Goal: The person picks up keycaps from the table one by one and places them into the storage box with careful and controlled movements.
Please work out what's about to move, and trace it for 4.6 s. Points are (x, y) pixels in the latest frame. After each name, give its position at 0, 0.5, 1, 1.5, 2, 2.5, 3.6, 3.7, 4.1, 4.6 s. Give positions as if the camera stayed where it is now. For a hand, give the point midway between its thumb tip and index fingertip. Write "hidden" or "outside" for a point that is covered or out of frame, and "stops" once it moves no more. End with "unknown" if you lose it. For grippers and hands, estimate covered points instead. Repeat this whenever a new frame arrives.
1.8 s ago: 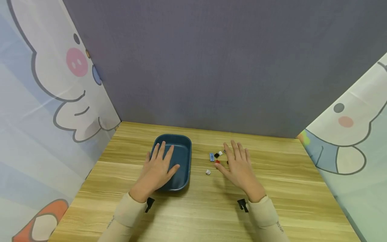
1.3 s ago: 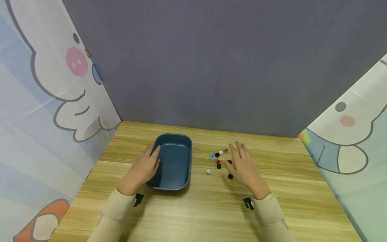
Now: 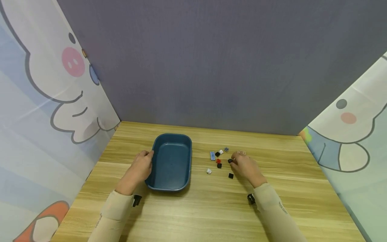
black keycap: (230, 161) (230, 160) (229, 160) (220, 153) (199, 150) (185, 156) (182, 170) stops
right hand: (233, 164) (232, 165) (231, 164) (221, 158) (199, 154) (184, 158) (208, 153) (214, 153) (239, 151) (245, 153)

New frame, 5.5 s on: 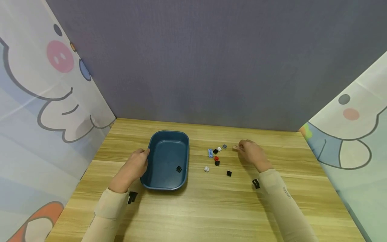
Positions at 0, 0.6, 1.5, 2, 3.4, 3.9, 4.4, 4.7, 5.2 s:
wide pale pink keycap: (236, 148) (220, 144) (170, 146) (161, 150) (164, 156) stops
wide light blue keycap: (210, 153) (210, 153) (210, 153) (210, 153) (210, 153) (210, 153) (210, 153) (208, 151) (199, 146)
right hand: (241, 151) (223, 148) (172, 150) (162, 153) (196, 146) (212, 153) (210, 156) (209, 155) (199, 149)

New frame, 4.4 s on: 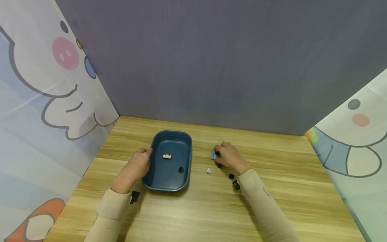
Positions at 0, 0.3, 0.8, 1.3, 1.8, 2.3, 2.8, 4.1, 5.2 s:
wide light blue keycap: (213, 155) (212, 153) (203, 147) (188, 148) (183, 157) stops
gray keycap: (228, 149) (228, 149) (228, 149) (228, 149) (228, 149) (228, 149) hidden (227, 149) (221, 146)
right hand: (214, 158) (213, 156) (203, 151) (188, 152) (183, 151) (187, 150) (212, 145) (230, 153) (223, 150)

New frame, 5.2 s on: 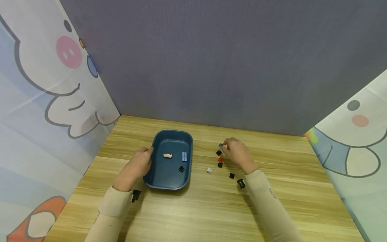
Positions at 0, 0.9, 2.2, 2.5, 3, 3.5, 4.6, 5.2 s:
gray keycap: (221, 145) (189, 151) (184, 164) stops
right hand: (223, 149) (190, 155) (197, 153) (207, 153) (221, 156) (225, 160) (223, 164) (218, 160)

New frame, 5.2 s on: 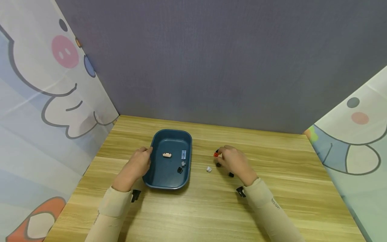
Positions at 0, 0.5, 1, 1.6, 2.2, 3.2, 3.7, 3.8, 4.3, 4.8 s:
red keycap: (216, 155) (203, 157) (183, 167) (175, 185) stops
white keycap: (209, 169) (209, 169) hidden hidden hidden (209, 168) (207, 165) (205, 164) (194, 164) (183, 167)
right hand: (218, 160) (205, 161) (184, 172) (182, 175) (205, 165) (209, 173) (207, 170) (205, 168) (192, 168) (181, 171)

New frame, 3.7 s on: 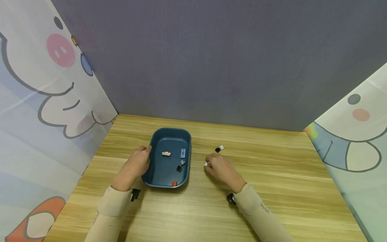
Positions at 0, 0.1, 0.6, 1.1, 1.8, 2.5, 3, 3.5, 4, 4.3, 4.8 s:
white keycap: (206, 164) (204, 163) (193, 163) (182, 166) (178, 180) stops
black keycap: (218, 163) (218, 163) (218, 163) (218, 163) (218, 163) (218, 163) (218, 163) (218, 163) (218, 163) (218, 162) (206, 157)
right hand: (206, 168) (204, 167) (191, 167) (180, 170) (183, 168) (207, 164) (220, 166) (221, 171) (221, 168) (220, 168) (208, 162)

